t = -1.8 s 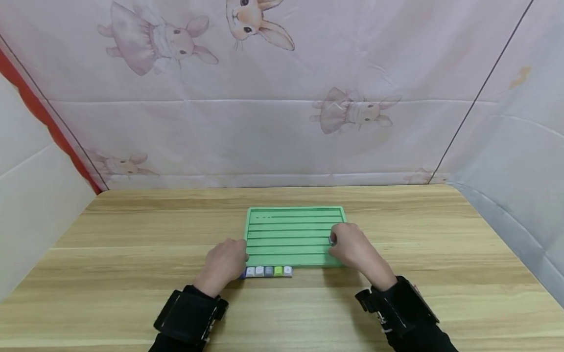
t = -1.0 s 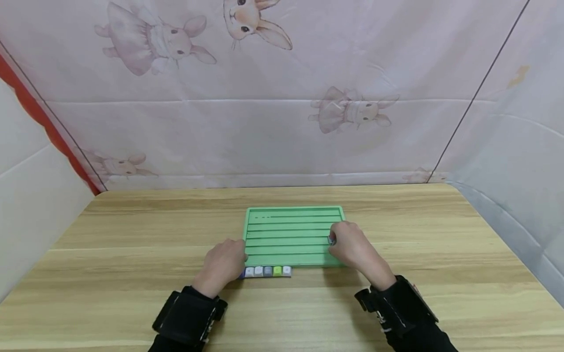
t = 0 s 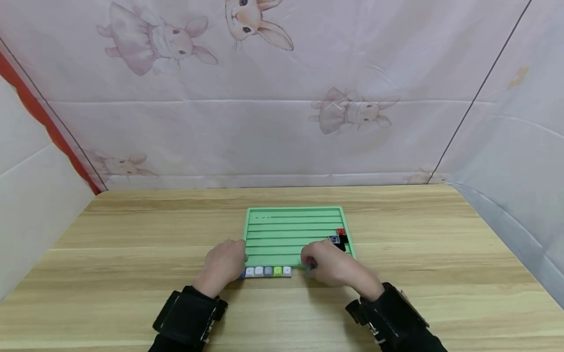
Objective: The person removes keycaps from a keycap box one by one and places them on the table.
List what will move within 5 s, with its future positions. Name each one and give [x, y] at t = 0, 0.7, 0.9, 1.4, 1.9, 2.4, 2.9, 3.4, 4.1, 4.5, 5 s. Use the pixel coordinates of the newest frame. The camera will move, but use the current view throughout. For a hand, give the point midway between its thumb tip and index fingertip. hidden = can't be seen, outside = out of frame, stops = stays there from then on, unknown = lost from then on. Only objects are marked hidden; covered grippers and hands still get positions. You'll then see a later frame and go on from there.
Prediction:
gray keycap: [309, 268] [306, 276] [307, 278] [305, 277] [303, 272] [298, 272] stops
right hand: [304, 270] [303, 274] [305, 273] [306, 275] [300, 271] [299, 270] [296, 272] [296, 271] [320, 244] [331, 237] [335, 245]

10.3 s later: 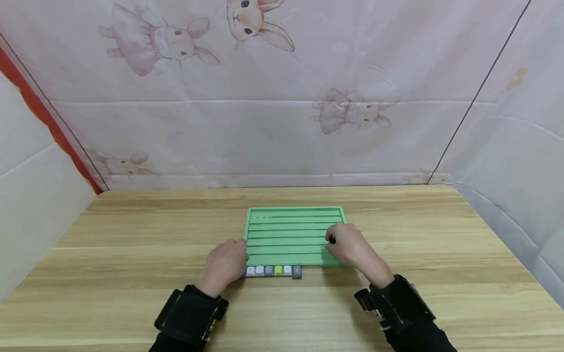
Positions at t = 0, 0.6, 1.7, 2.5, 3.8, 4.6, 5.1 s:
wide black keycap: [332, 240] [323, 246] [309, 268] stops
right hand: [321, 244] [314, 251] [308, 271] [307, 277] [308, 272] [307, 270] [309, 266]

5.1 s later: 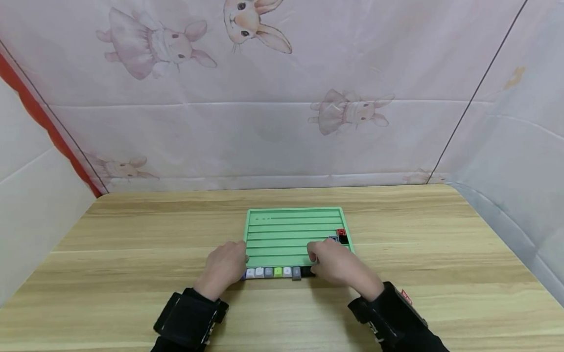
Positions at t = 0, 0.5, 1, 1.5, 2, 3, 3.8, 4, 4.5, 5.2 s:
right hand: [308, 267] [315, 256] [326, 246] [335, 242] [333, 239] [329, 241] [330, 239] stops

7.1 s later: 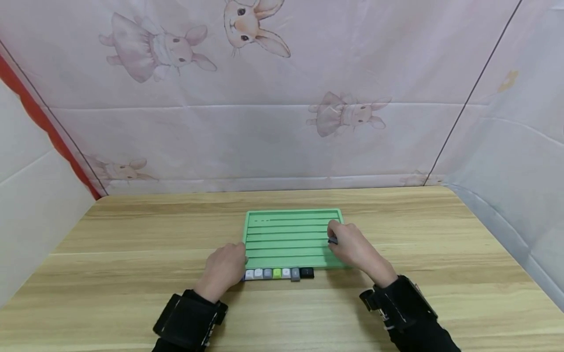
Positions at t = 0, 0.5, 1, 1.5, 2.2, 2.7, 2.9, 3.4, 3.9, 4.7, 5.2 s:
blue-gray keycap: [332, 241] [331, 242] [328, 246] [329, 250] [322, 263] [323, 268] [323, 270] stops
right hand: [325, 241] [321, 248] [317, 250] [321, 257] [321, 269] [320, 272] [317, 273] [317, 274] [320, 272] [322, 271] [327, 270]

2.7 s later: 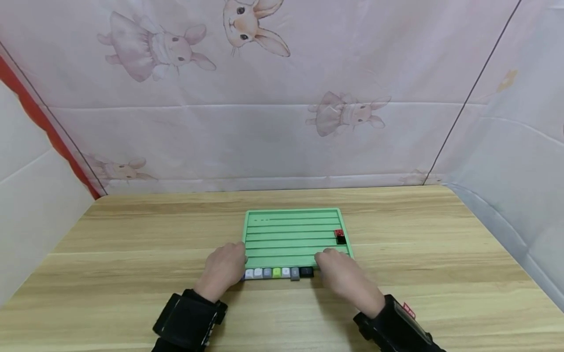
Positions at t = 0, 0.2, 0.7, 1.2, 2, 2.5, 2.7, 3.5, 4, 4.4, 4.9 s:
right hand: [320, 271] [317, 272] [317, 274] [320, 271] [321, 271] [326, 270] [329, 266] [335, 239] stops

